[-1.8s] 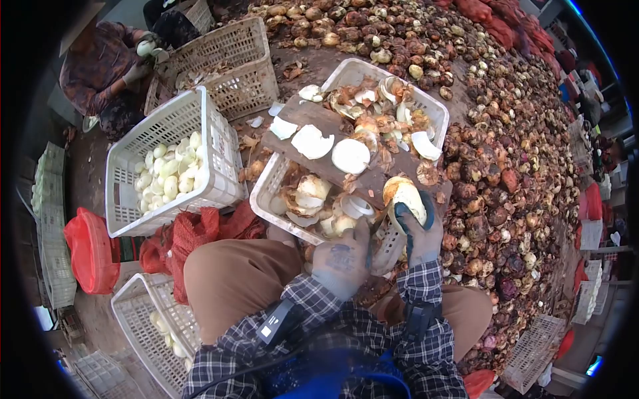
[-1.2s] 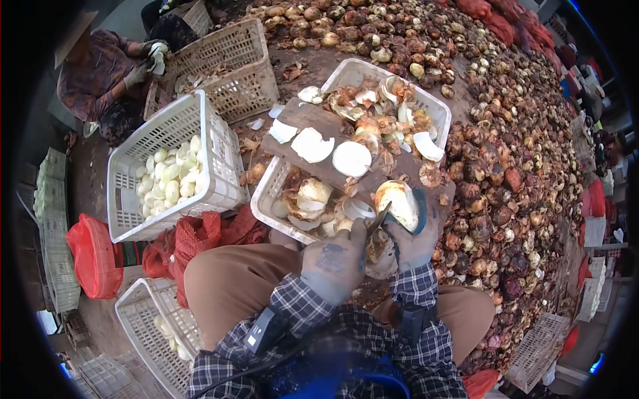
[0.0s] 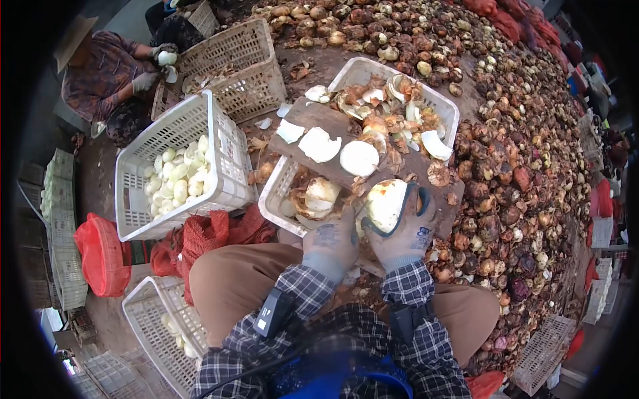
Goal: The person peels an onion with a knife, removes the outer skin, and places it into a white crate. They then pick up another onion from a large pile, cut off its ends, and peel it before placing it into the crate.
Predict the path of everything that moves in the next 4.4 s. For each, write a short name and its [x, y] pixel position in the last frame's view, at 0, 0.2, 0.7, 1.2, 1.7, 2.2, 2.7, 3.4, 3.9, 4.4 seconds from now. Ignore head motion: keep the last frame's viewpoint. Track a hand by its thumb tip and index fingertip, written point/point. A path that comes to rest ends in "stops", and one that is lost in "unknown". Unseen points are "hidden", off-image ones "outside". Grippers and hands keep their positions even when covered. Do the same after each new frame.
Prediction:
large white onion: [386, 204] [385, 204] [391, 199] [401, 192] [398, 193] [419, 195] [418, 204] [427, 203] stops
wooden-handled knife: [359, 213] [358, 212] [357, 203] [380, 207] [367, 201] [352, 180] [346, 164] [366, 171] [394, 218] [398, 211]
brown-edged onion peel: hidden hidden hidden hidden hidden [383, 175] [385, 196] [388, 157] [397, 158] [397, 158]
left hand: [353, 239]/[346, 215] [356, 232]/[349, 209] [362, 220]/[360, 209] [372, 242]/[361, 220] [367, 214]/[360, 205] [358, 197]/[357, 196] [348, 184]/[344, 179] [361, 188]/[353, 184] [391, 237]/[381, 221] [390, 235]/[382, 219]
right hand: [370, 223]/[417, 184] [370, 225]/[416, 184] [382, 221]/[420, 177] [384, 216]/[422, 174] [384, 216]/[421, 177] [426, 228]/[424, 166] [421, 230]/[438, 173] [428, 230]/[436, 170] [434, 231]/[435, 170] [427, 227]/[435, 172]

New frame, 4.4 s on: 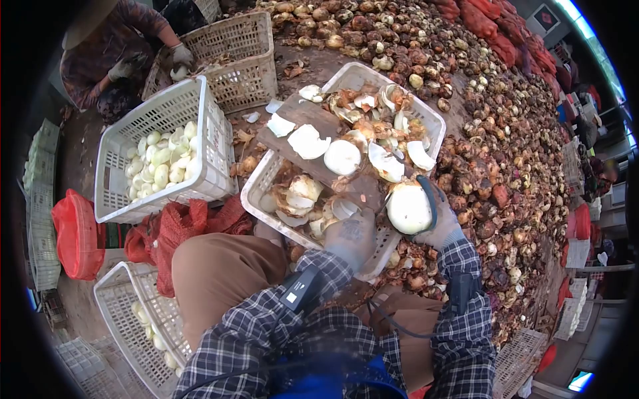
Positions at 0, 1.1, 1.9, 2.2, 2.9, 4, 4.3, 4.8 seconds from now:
large white onion: [409, 207] [411, 199] [409, 198] [407, 198] [415, 205] [428, 209] [433, 213] [433, 213]
wooden-handled knife: [379, 214] [386, 219] [373, 204] [382, 209] [385, 212] [384, 185] [388, 177] [414, 222]
left hand: [370, 237]/[363, 220] [378, 237]/[371, 225] [370, 219]/[363, 221] [373, 218]/[367, 215] [375, 237]/[368, 219] [408, 202]/[395, 193] [393, 190]/[378, 181] [405, 247]/[402, 218]
right hand: [406, 232]/[418, 179] [400, 211]/[428, 176] [405, 219]/[419, 174] [396, 218]/[438, 180] [411, 214]/[418, 189] [436, 220]/[442, 193] [437, 210]/[438, 195] [442, 200]/[436, 200]

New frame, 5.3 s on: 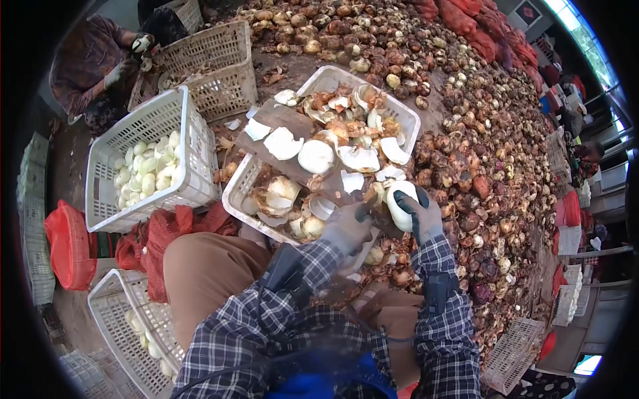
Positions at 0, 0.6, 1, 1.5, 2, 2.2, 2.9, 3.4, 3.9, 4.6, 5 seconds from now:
large white onion: [402, 204] [406, 199] [404, 198] [405, 197] [403, 195] [403, 195] [399, 195] [403, 194] [400, 190] [403, 191] [415, 197]
wooden-handled knife: [369, 203] [382, 218] [372, 209] [380, 209] [385, 201] [386, 198] [377, 195] [379, 197] [380, 191] [366, 175] [365, 173]
left hand: [371, 218]/[372, 214] [378, 232]/[367, 225] [372, 223]/[362, 216] [367, 233]/[362, 218] [360, 231]/[360, 212] [362, 228]/[360, 206] [363, 219]/[363, 194] [370, 211]/[368, 196] [372, 211]/[369, 191] [366, 188]/[356, 187] [370, 193]/[358, 190]
right hand: [402, 198]/[407, 186] [392, 216]/[424, 188] [390, 209]/[425, 185] [390, 208]/[427, 183] [390, 212]/[425, 182] [389, 212]/[423, 180] [387, 212]/[427, 180] [385, 209]/[428, 189] [386, 204]/[427, 181] [391, 209]/[424, 171] [406, 205]/[426, 176]

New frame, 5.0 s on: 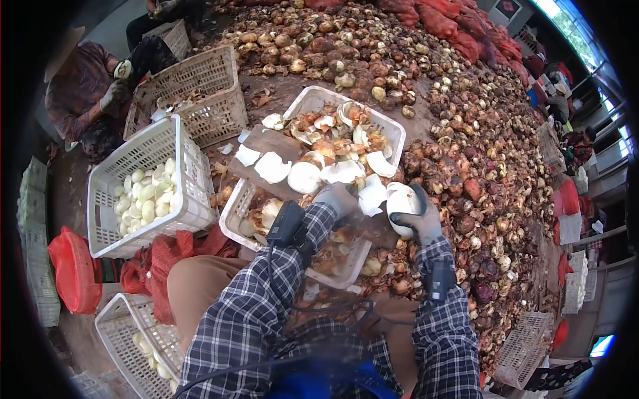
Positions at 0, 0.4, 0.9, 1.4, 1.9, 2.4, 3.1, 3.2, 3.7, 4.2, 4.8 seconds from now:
large white onion: [403, 207] [403, 215] [371, 199] [430, 177] [417, 178] [401, 187] [420, 198] [412, 201] [434, 193] [440, 189] [452, 199]
wooden-handled knife: [353, 189] [350, 173] [339, 242] [321, 196] [348, 168] [330, 219] [342, 170] [349, 174] [331, 200] [314, 165] [313, 153]
white onion layer: [371, 195] [370, 172] [361, 159] [363, 152] [379, 169] stops
left hand: [359, 207]/[348, 206] [354, 187]/[348, 188] [340, 183]/[355, 178] [351, 159]/[348, 164] [359, 180]/[362, 168] [343, 160]/[355, 155] [356, 187]/[351, 167] [362, 192]/[357, 176] [355, 184]/[356, 177] [325, 138]/[330, 140] [306, 155]/[304, 142]
right hand: [394, 217]/[412, 186] [392, 242]/[415, 176] [345, 238]/[400, 163] [478, 189]/[436, 156] [465, 186]/[423, 156] [390, 218]/[433, 149] [434, 230]/[441, 160] [422, 235]/[440, 158] [443, 219]/[461, 154] [465, 205]/[460, 172] [475, 211]/[473, 182]

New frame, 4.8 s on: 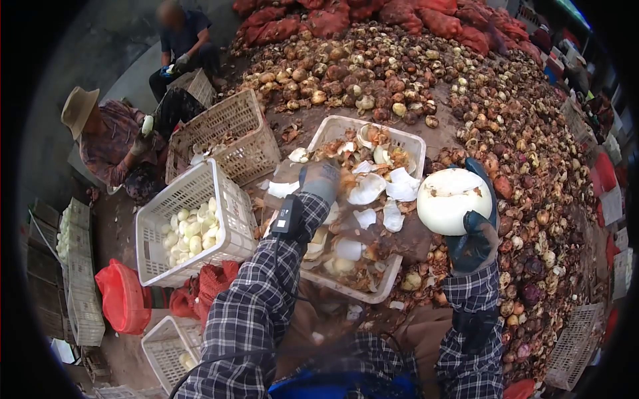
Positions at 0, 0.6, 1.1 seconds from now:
large white onion: [454, 201] [467, 200] [463, 204]
wooden-handled knife: [336, 180] [352, 200] [344, 158]
left hand: [329, 182]/[327, 170] [359, 182]/[360, 187] [341, 185]/[340, 163]
right hand: [477, 210]/[475, 180] [496, 213]/[484, 174] [483, 219]/[479, 178]

